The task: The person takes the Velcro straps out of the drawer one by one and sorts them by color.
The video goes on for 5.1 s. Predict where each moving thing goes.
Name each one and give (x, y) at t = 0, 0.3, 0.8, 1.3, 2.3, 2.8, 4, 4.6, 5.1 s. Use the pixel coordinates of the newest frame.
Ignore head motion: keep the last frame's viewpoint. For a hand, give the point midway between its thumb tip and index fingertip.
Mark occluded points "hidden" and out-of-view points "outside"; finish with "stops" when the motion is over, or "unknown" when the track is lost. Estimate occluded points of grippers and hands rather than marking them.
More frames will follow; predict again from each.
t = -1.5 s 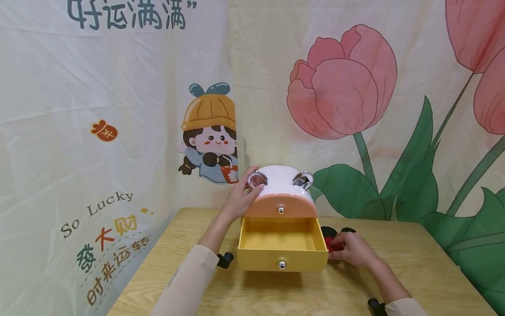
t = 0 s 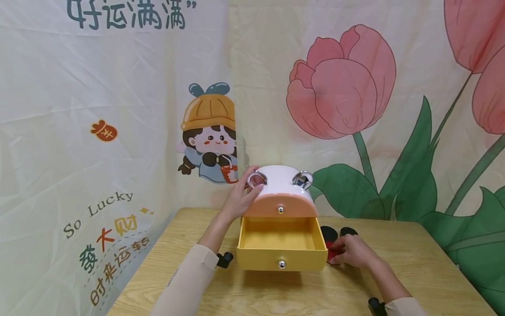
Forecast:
right hand: (315, 253) (316, 242) (313, 220) (306, 218) (284, 228) (274, 238) (264, 265) (262, 266) (264, 258)

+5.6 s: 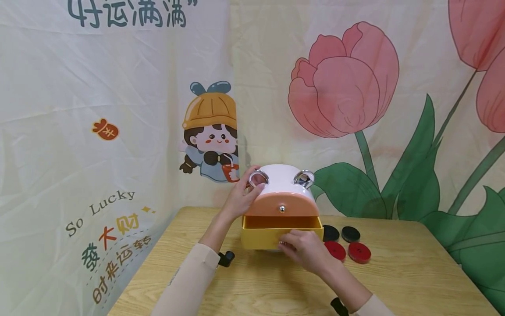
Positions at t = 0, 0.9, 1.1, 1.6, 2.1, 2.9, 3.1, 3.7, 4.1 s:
right hand: (264, 244) (263, 234) (263, 233) (263, 230) (263, 229) (263, 229) (263, 234) (262, 244) (263, 246)

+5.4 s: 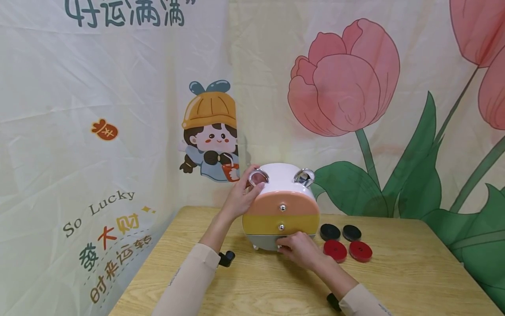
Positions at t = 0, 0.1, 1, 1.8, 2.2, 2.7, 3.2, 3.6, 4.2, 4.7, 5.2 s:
gray drawer: (279, 245) (279, 245) (280, 249) (281, 252) (282, 255) stops
right hand: (264, 248) (264, 248) (266, 259) (266, 268) (267, 272) (267, 277) (267, 279) (262, 272) (259, 249) stops

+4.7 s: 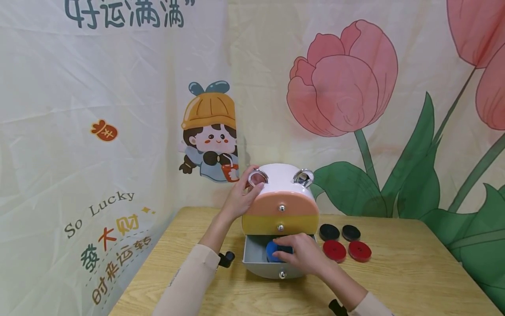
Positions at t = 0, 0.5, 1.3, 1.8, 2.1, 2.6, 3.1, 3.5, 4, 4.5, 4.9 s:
blue Velcro strap roll: (279, 251) (279, 251) (279, 250) (279, 251) (279, 250) (279, 248) (292, 243) (310, 237) (335, 237) (357, 245) (363, 256)
right hand: (260, 246) (260, 248) (261, 251) (261, 250) (261, 250) (261, 248) (274, 243) (293, 239) (316, 237) (336, 244) (340, 256)

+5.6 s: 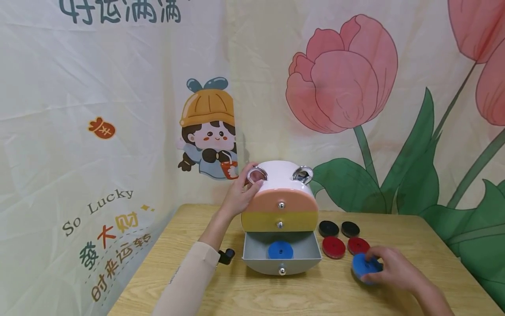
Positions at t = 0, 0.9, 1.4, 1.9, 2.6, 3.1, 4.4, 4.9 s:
right hand: (347, 266) (349, 268) (349, 268) (345, 254) (320, 236) (298, 236) (273, 243) (270, 241)

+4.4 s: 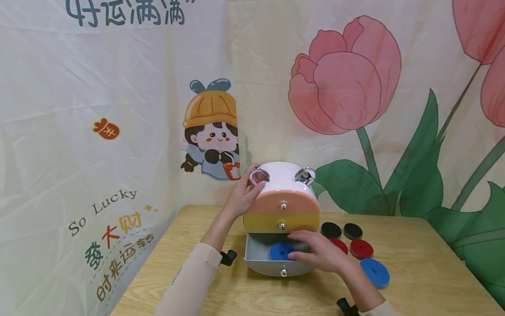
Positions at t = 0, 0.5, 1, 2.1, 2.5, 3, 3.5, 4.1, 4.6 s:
right hand: (275, 244) (272, 242) (268, 246) (266, 254) (268, 253) (266, 253) (265, 250) (264, 247) (271, 247)

